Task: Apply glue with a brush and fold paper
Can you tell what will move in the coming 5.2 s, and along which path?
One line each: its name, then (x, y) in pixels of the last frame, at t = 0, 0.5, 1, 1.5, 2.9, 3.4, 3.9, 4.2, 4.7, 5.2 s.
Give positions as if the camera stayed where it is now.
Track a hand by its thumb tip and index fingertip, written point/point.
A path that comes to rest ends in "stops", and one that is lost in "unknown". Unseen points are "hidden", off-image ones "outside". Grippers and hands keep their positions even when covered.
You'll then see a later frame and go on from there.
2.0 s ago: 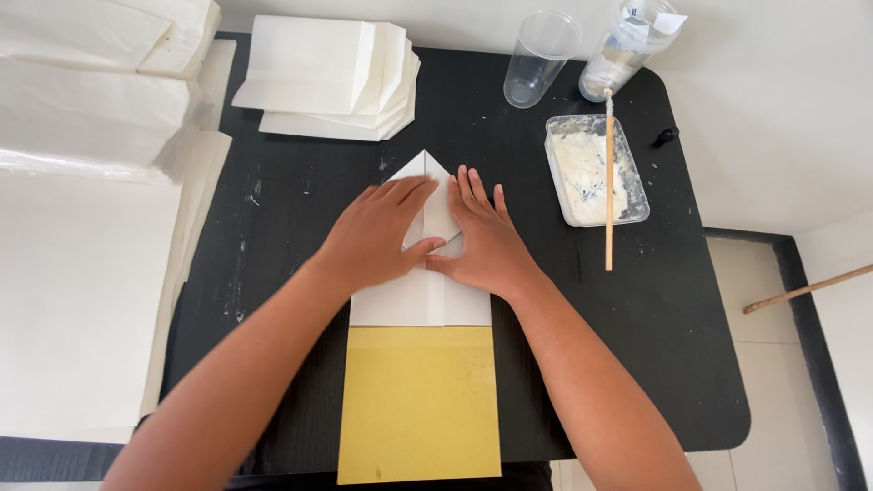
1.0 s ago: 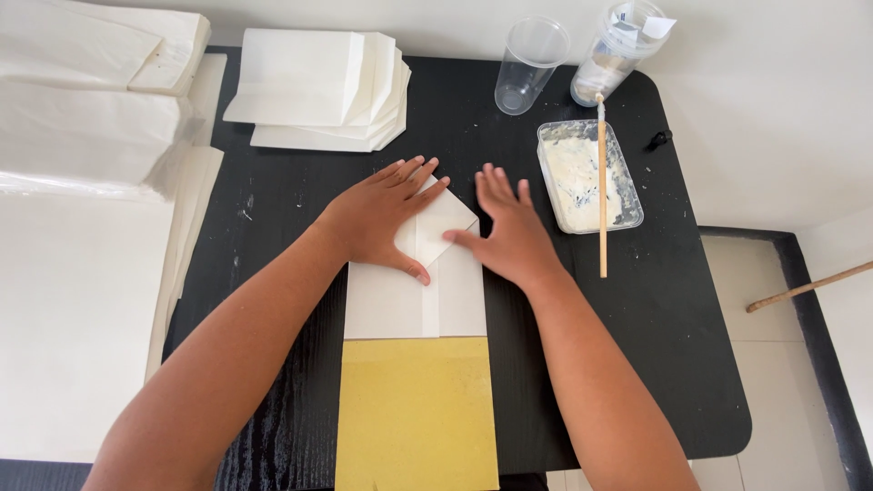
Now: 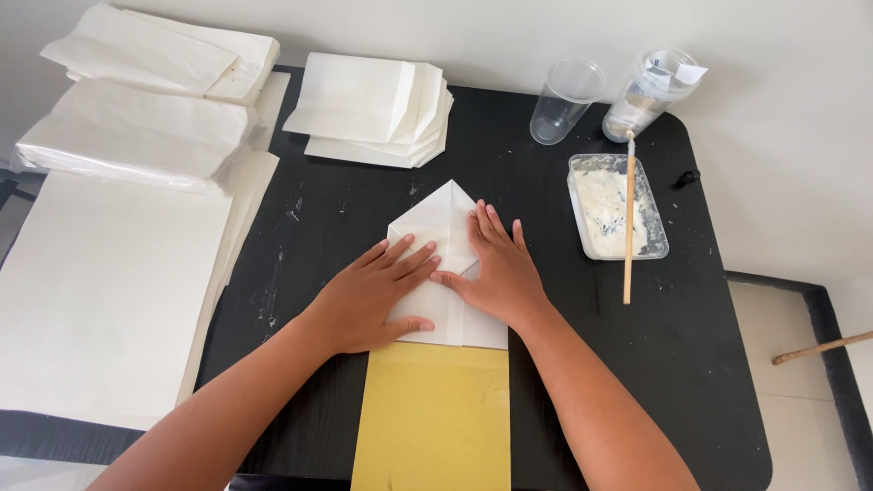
left hand: (435, 331)/(440, 262) (473, 229)/(471, 188) (469, 252)/(472, 192) (449, 319)/(459, 274) (428, 233)/(443, 236) (441, 273)/(455, 252) (454, 248)/(453, 238) (456, 245)/(454, 221) (461, 240)/(447, 200) (455, 222)/(420, 192)
right hand: (435, 273)/(469, 218) (432, 275)/(466, 219) (466, 241)/(470, 216) (461, 249)/(472, 216) (459, 274)/(451, 274) (457, 259)/(448, 263) (457, 234)/(451, 223) (481, 226)/(484, 212) (491, 223)/(503, 224) (457, 241)/(492, 203)

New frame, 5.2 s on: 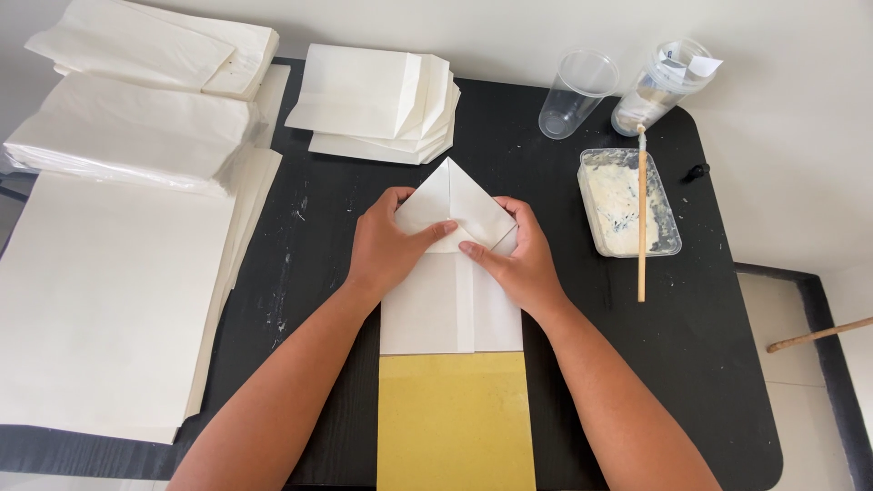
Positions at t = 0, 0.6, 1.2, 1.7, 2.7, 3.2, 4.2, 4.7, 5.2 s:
white paper bag with yellow cardboard insert: (452, 329) (456, 319) (449, 322) (451, 313) (450, 335) (466, 315) (471, 381) (470, 382) (484, 360)
left hand: (453, 225)/(416, 193) (450, 233)/(416, 200) (450, 230)/(410, 187) (443, 229)/(410, 190) (455, 230)/(416, 196) (445, 234)/(421, 201) (459, 242)/(457, 233) (449, 246)/(453, 239) (432, 236)/(436, 226)
right hand: (456, 245)/(491, 204) (465, 237)/(505, 190) (460, 241)/(495, 191) (468, 233)/(500, 186) (465, 250)/(482, 197) (486, 233)/(507, 190) (435, 280)/(460, 220) (432, 282)/(458, 216) (463, 252)/(492, 195)

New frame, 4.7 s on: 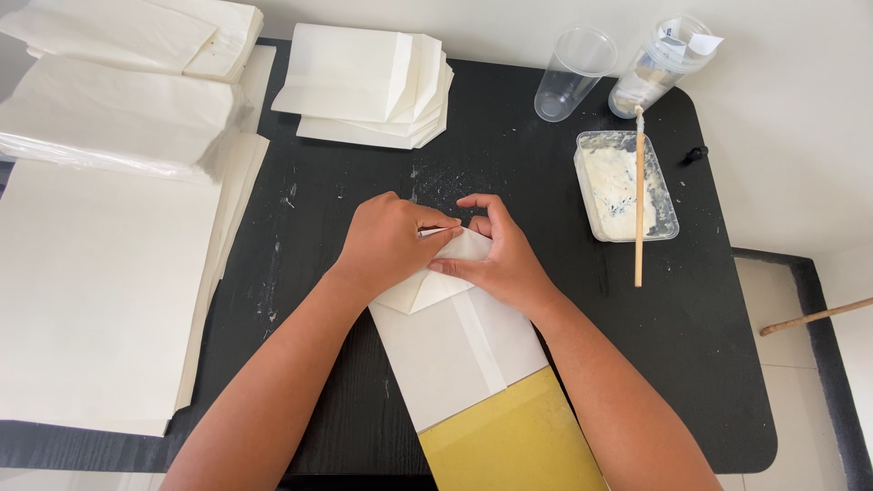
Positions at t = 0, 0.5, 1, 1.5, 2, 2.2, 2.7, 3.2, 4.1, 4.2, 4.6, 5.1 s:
white paper bag with yellow cardboard insert: (471, 370) (484, 348) (478, 357) (478, 348) (472, 342) (472, 341) (467, 346) (481, 333) (480, 337) (469, 350) (482, 337) (483, 321)
left hand: (448, 233)/(452, 225) (431, 223)/(435, 213) (450, 222)/(460, 210) (455, 227)/(475, 209) (451, 221)/(449, 191) (455, 226)/(451, 200) (445, 212)/(447, 203) (431, 205)/(429, 203) (433, 202)/(431, 203) (444, 215)/(440, 214) (434, 212)/(430, 212) (457, 243)/(462, 225)
right hand: (432, 269)/(457, 202) (462, 239)/(492, 181) (449, 250)/(475, 190) (464, 235)/(489, 185) (467, 225)/(494, 180) (490, 213)/(499, 180) (453, 235)/(483, 179) (476, 218)/(510, 169) (471, 225)/(505, 173) (454, 240)/(485, 182) (467, 228)/(500, 173) (515, 194)/(520, 182)

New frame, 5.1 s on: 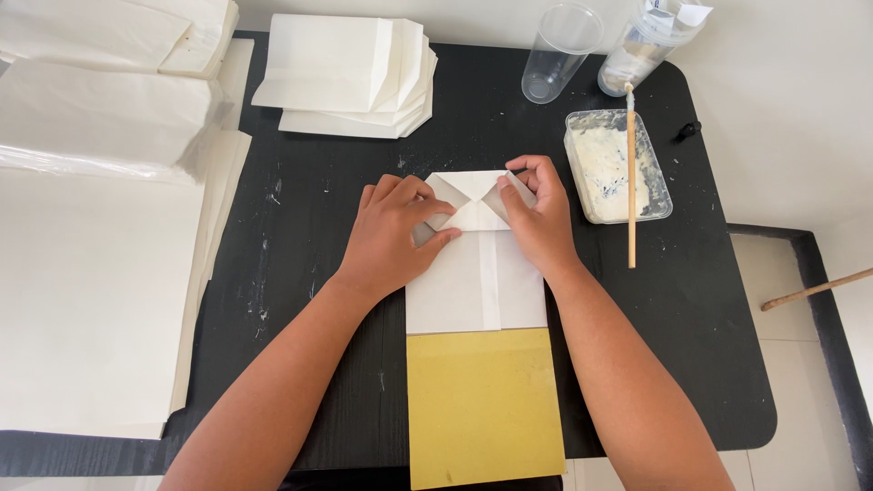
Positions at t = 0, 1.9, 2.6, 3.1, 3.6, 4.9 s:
white paper bag with yellow cardboard insert: (477, 311) (469, 313) (449, 306) (461, 301) stops
long wooden glue brush: (632, 176) (632, 176) (632, 176) (632, 176) (649, 170) (733, 149)
left hand: (447, 233)/(452, 215) (708, 468)/(738, 414) (427, 217)/(438, 202) (440, 210)/(445, 196) (459, 222)/(456, 202) (458, 218)/(456, 201)
right hand: (504, 180)/(510, 168) (476, 213)/(478, 216) (483, 199)/(487, 199) (628, 165)/(640, 156) (643, 178)/(618, 166) (644, 153)/(648, 154)

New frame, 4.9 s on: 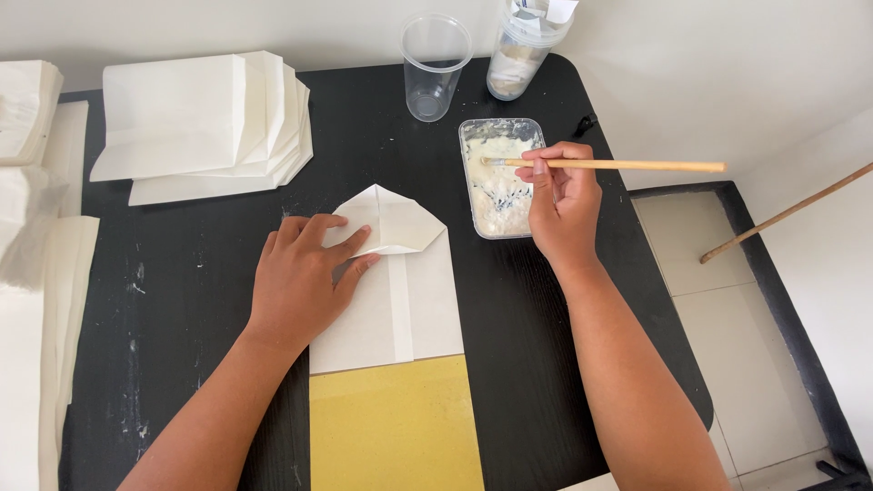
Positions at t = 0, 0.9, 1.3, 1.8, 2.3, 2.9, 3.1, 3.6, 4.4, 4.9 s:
long wooden glue brush: (602, 164) (623, 174) (632, 160) (630, 153) (625, 165) (645, 155) (624, 146) (624, 142) (633, 171) (621, 145)
right hand: (541, 157)/(545, 157) (546, 170)/(555, 162) (556, 173)/(563, 162) (559, 167)/(563, 156) (554, 166)/(559, 156) (556, 169)/(568, 151) (544, 173)/(548, 155) (546, 174)/(548, 162) (548, 172)/(551, 164) (540, 170)/(542, 169)

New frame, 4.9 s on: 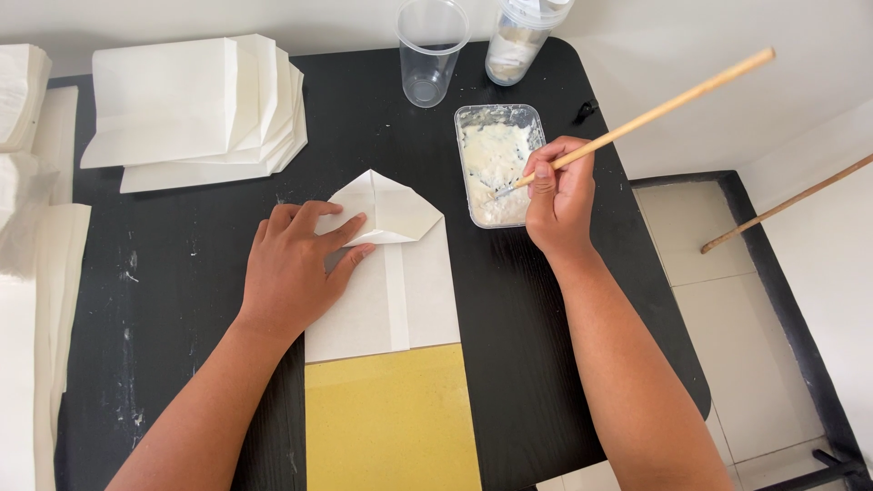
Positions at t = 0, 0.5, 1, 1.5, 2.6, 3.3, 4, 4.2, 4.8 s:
long wooden glue brush: (626, 128) (624, 139) (640, 122) (647, 126) (648, 115) (626, 127) (539, 163) (546, 159) (532, 167)
left hand: (363, 244)/(359, 222) (362, 245)/(361, 222) (364, 244)/(361, 223) (363, 248)/(361, 224) (362, 246)/(361, 224) (363, 246)/(361, 224) (365, 258)/(382, 239) (389, 273)/(379, 247) (397, 269)/(361, 212)
right hand: (542, 157)/(544, 156) (525, 156)/(546, 161) (545, 148)/(555, 155) (550, 153)/(569, 149) (547, 149)/(561, 146) (542, 153)/(551, 149) (509, 169)/(512, 156) (504, 166)/(508, 155) (465, 184)/(475, 175)

